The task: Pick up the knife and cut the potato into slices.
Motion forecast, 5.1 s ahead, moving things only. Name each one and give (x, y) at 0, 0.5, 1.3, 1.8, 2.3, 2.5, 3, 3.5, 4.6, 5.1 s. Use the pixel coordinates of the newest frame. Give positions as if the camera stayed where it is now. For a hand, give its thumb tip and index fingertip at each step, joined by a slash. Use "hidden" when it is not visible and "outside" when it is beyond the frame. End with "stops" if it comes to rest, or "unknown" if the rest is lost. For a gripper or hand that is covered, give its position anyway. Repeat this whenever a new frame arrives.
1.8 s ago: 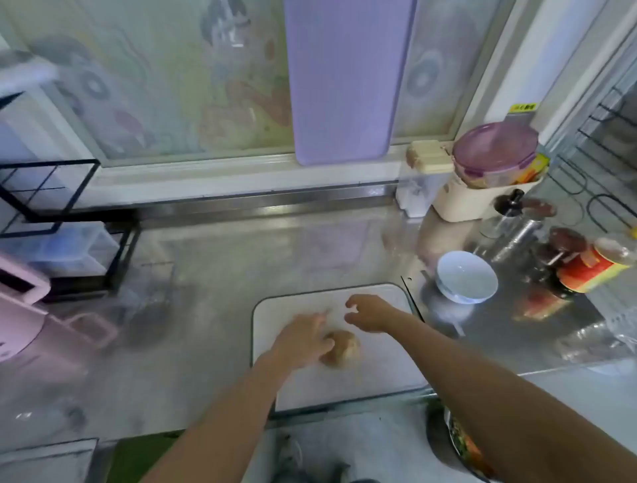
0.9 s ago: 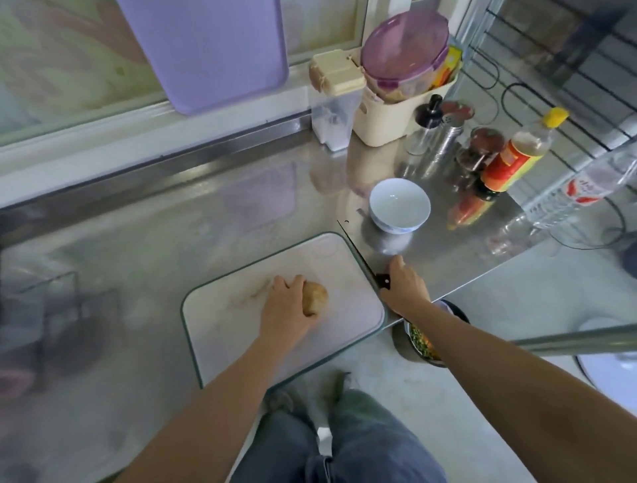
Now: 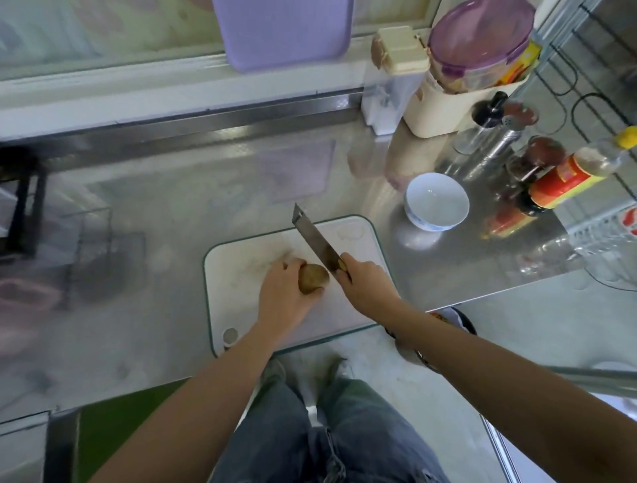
kitchen knife with black handle: (327, 255) (271, 271) (255, 257) (247, 255) (256, 245) (239, 248) (256, 253) (252, 251) (246, 253) (260, 263)
potato: (313, 278) (293, 283) stops
left hand: (322, 288)/(305, 264) (307, 292)/(288, 271) (308, 282)/(287, 269) (307, 280)/(288, 270) (308, 282)/(289, 268) (307, 282)/(287, 270) (309, 283)/(287, 269) (307, 283)/(287, 272) stops
right hand: (339, 269)/(346, 273) (328, 276)/(335, 283) (322, 271)/(329, 276) (326, 278)/(331, 283) (319, 274)/(328, 279) (317, 271)/(329, 278) (322, 282)/(328, 289) (325, 270)/(336, 279) (324, 271)/(336, 284) (327, 288)/(334, 297)

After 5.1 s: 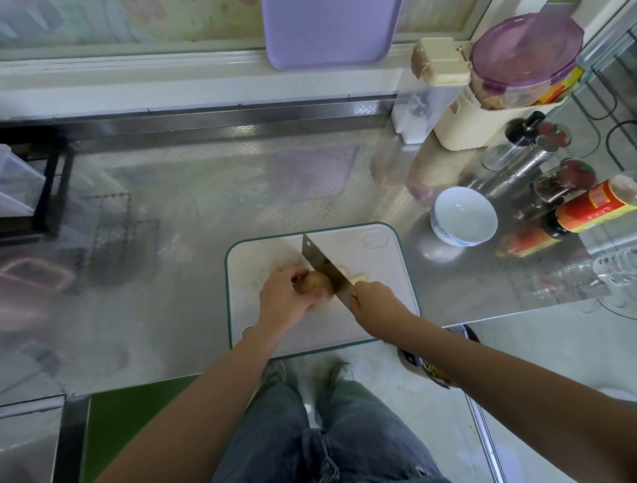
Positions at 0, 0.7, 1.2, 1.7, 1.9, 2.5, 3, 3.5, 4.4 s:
kitchen knife with black handle: (334, 277) (340, 274) (325, 271) (339, 271) (343, 278) (334, 279) (329, 271) (338, 278) (309, 267)
potato: (315, 285) (313, 285) (314, 284) (312, 284) (312, 285) (312, 285) (312, 285) (311, 287) (292, 287)
left hand: (327, 290)/(311, 271) (328, 290)/(309, 272) (326, 289)/(308, 268) (328, 290)/(308, 273) (328, 290)/(308, 274) (328, 290)/(308, 275) (325, 291)/(308, 271) (324, 291)/(306, 275) (297, 302)/(284, 277)
right hand: (352, 295)/(358, 304) (352, 283)/(367, 299) (340, 296)/(344, 303) (356, 284)/(365, 298) (362, 291)/(370, 307) (353, 299)/(361, 312) (339, 291)/(347, 300) (352, 288)/(363, 305) (318, 283)/(332, 296)

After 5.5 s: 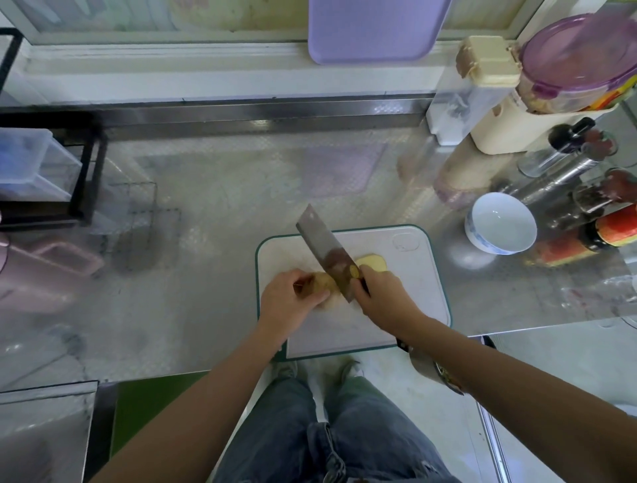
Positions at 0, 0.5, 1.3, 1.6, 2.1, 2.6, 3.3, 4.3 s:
kitchen knife with black handle: (336, 260) (345, 277) (329, 270) (340, 261) (338, 277) (329, 275) (338, 279) (338, 275)
right hand: (354, 278)/(361, 289) (365, 287)/(362, 285) (346, 289)/(352, 296) (358, 275)/(369, 289) (359, 290)/(362, 294) (346, 293)/(355, 307) (357, 300)/(367, 308) (354, 285)/(368, 297)

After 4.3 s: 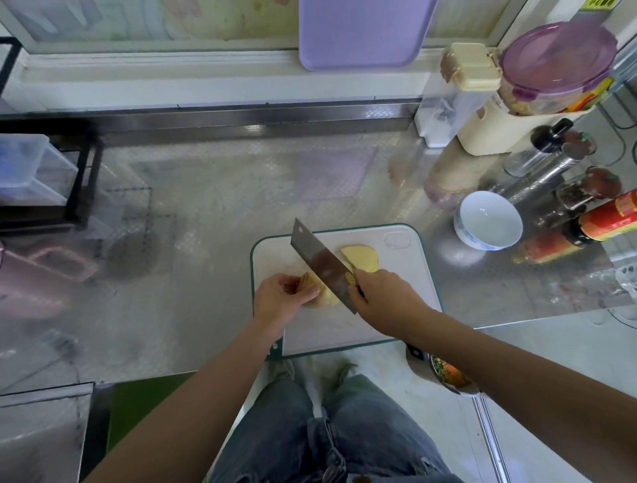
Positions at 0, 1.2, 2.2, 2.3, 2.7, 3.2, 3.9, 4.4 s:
kitchen knife with black handle: (331, 271) (320, 274) (333, 280) (330, 278) (314, 270) (307, 273) (306, 270) (323, 276)
potato: (314, 288) (312, 290) (311, 289) (311, 289) (309, 289) (300, 287) stops
left hand: (320, 288)/(303, 279) (318, 291)/(304, 281) (318, 293)/(302, 283) (318, 293)/(303, 283) (319, 294)/(307, 285) (308, 291)/(294, 280) (309, 292)/(294, 278) (312, 298)/(296, 273)
right hand: (347, 281)/(361, 291) (335, 293)/(346, 304) (351, 292)/(363, 306) (346, 291)/(360, 306) (333, 292)/(341, 301) (324, 294)/(333, 303) (323, 290)/(332, 297) (341, 292)/(352, 306)

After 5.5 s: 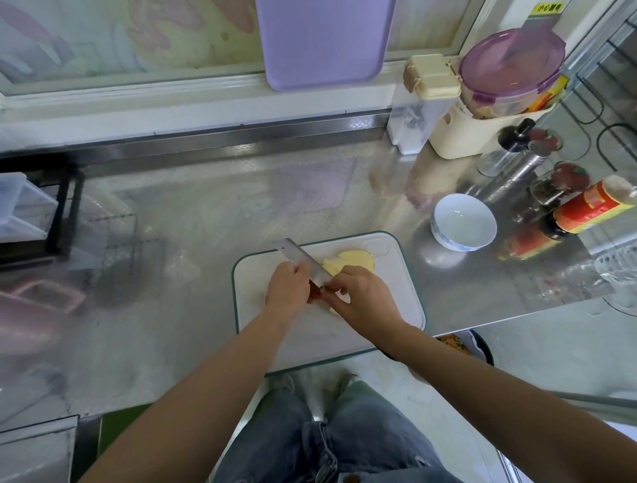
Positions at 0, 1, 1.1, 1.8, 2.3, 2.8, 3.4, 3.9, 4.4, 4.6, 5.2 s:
kitchen knife with black handle: (314, 270) (313, 266) (316, 270) (296, 293) (301, 298) (293, 294) (297, 293) (293, 288) (294, 292) (290, 293) (298, 294)
potato: (313, 292) (285, 299) (286, 301) (286, 310) stops
left hand: (301, 267)/(309, 282) (298, 298)/(296, 277) (283, 319)/(289, 297) (281, 293)/(278, 300) (283, 294)/(285, 302) (283, 295)/(286, 306) (284, 295)/(284, 302) (281, 293)/(282, 296) (283, 293)/(284, 298) (283, 293)/(286, 301) (283, 297)/(282, 304)
right hand: (323, 289)/(326, 286) (330, 286)/(341, 296) (332, 291)/(345, 299) (313, 310)/(316, 306) (320, 312)/(321, 310) (316, 315)/(316, 312) (316, 307)/(319, 312) (310, 303)/(315, 307) (313, 307)/(316, 308) (314, 313)/(317, 313) (315, 307)/(323, 316)

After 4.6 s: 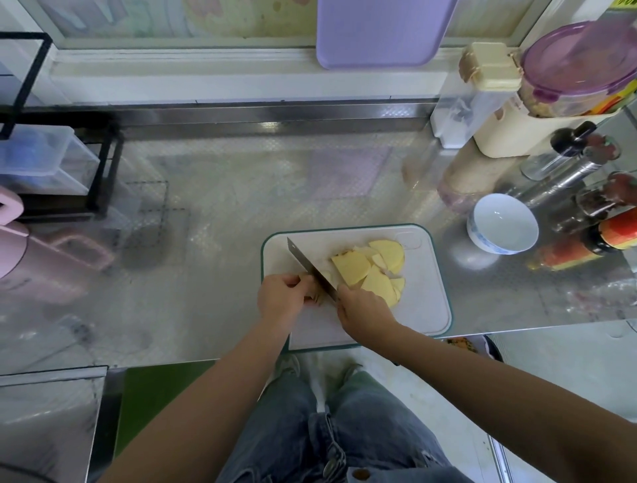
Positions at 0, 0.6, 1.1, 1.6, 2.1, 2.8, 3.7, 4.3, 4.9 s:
kitchen knife with black handle: (318, 275) (330, 277) (326, 277) (320, 273) (327, 271) (323, 273) (315, 272) (330, 265) (319, 271)
right hand: (341, 297)/(343, 299) (347, 291)/(353, 302) (346, 296)/(348, 301) (334, 294)/(340, 302) (337, 286)/(352, 300) (336, 292)/(346, 308) (336, 295)/(339, 301) (342, 282)/(351, 297) (337, 288)/(341, 297)

